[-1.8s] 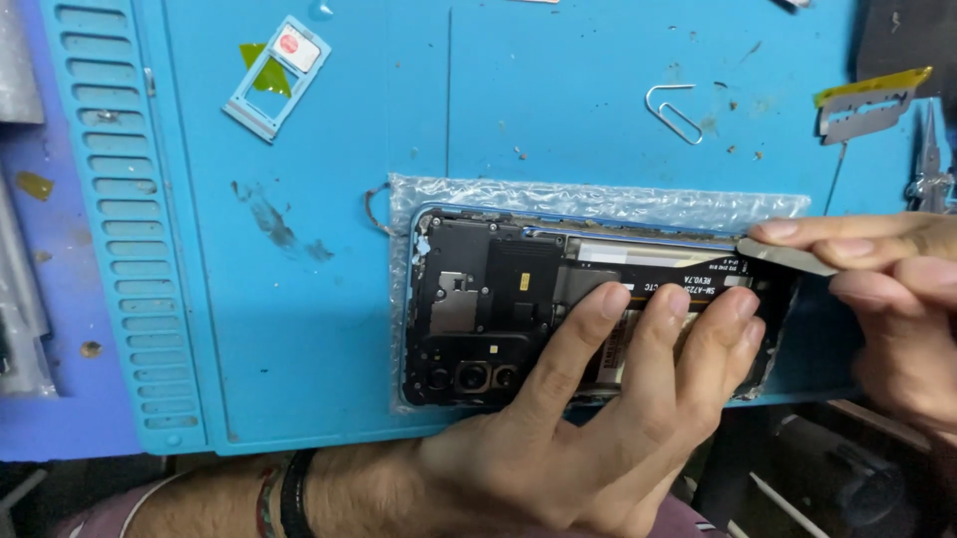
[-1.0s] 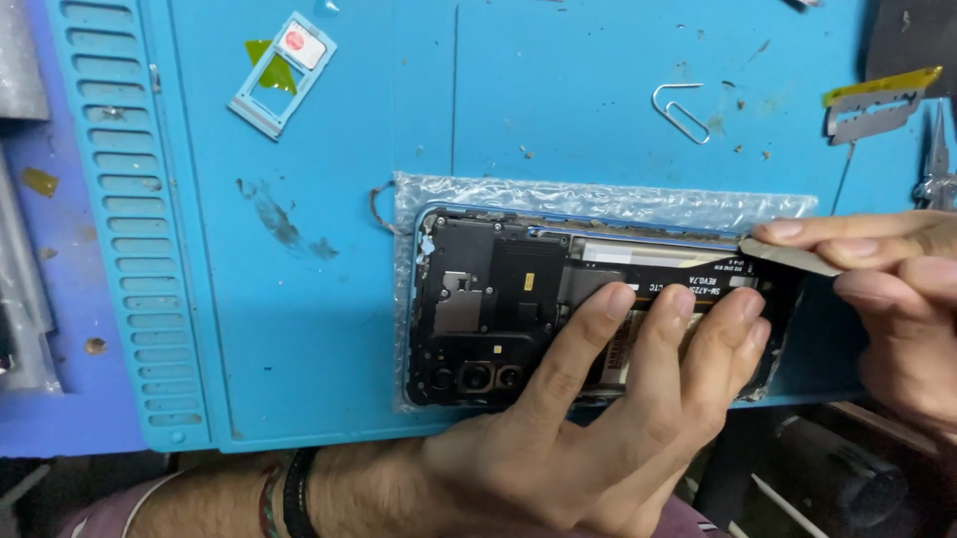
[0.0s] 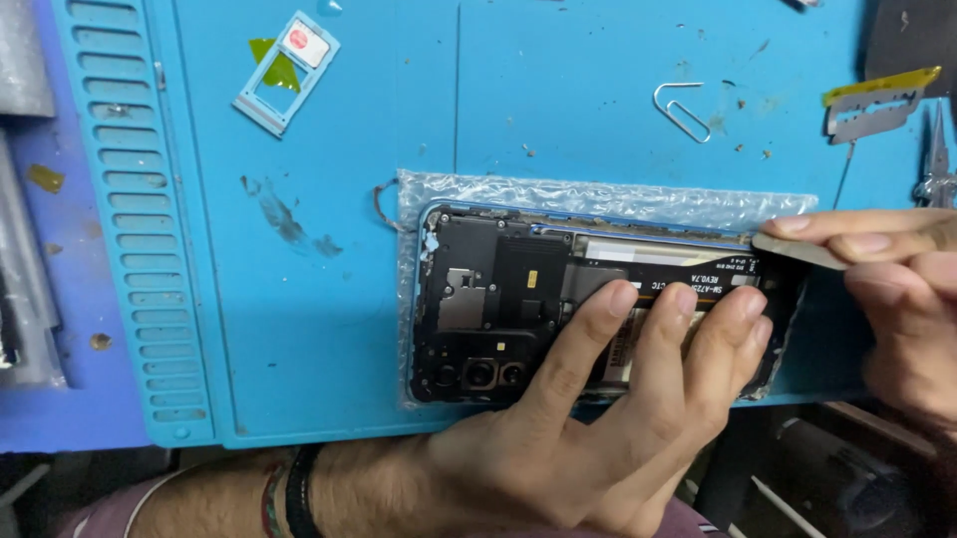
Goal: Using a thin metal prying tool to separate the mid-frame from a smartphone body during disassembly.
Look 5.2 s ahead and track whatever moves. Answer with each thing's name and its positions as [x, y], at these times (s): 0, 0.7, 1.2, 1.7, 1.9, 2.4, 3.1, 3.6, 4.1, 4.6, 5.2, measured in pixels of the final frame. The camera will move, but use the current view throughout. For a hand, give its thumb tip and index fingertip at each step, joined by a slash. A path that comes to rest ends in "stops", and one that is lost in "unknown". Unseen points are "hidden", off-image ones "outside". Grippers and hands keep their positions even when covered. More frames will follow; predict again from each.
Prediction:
thin metal prying tool: [824, 257] [800, 261] [807, 260] [817, 263] [808, 267] [797, 257] [809, 265] [823, 262] [801, 258] [797, 256] [811, 264]
left hand: [736, 385]/[759, 313] [730, 386]/[760, 314] [741, 383]/[761, 311] [739, 390]/[765, 312] [735, 388]/[761, 312] [738, 387]/[763, 309] [735, 364]/[767, 302] stops
right hand: [877, 273]/[843, 247] [854, 266]/[843, 265] [857, 273]/[863, 270] [862, 270]/[837, 258] [859, 283]/[835, 258] [867, 278]/[890, 275] [839, 263]/[819, 262] [855, 259]/[841, 267] [859, 273]/[852, 271] [857, 271]/[850, 265] [865, 284]/[901, 285]

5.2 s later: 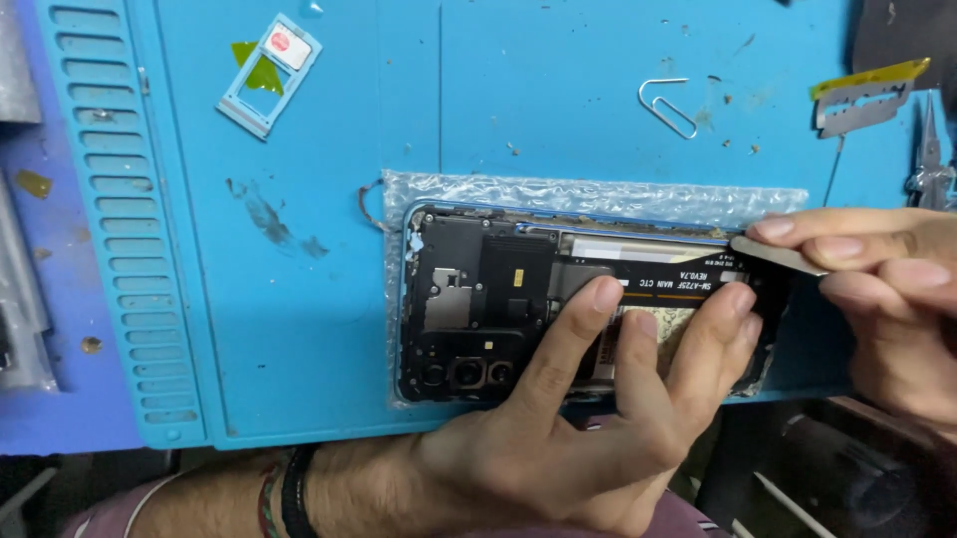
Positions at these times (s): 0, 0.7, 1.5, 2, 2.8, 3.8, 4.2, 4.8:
thin metal prying tool: [803, 263] [781, 265] [797, 266] [794, 261] [794, 250] [790, 239] [804, 233] [787, 233]
right hand: [858, 282]/[892, 284] [862, 287]/[836, 271] [848, 277]/[823, 264] [851, 265]/[839, 264] [851, 259]/[822, 246] [857, 220]/[830, 238] [858, 203]/[832, 230] [826, 230]/[808, 236]

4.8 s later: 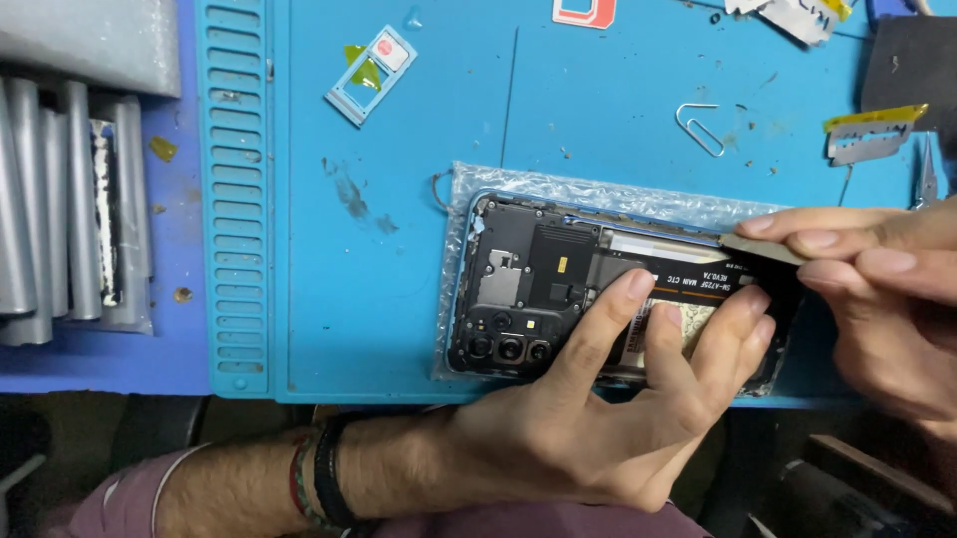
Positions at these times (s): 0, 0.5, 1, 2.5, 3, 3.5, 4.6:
thin metal prying tool: [787, 254] [787, 259] [785, 259] [786, 266] [774, 267] [759, 268] [956, 143]
left hand: [733, 352]/[764, 302] [731, 350]/[761, 301] [721, 358]/[758, 301] [725, 353]/[755, 298] [727, 365]/[766, 310] stops
right hand: [821, 252]/[805, 259] [839, 259]/[844, 273] [830, 260]/[811, 271] [838, 257]/[824, 269] [749, 266]/[757, 227] [730, 241]/[720, 221] [872, 159]/[873, 194]

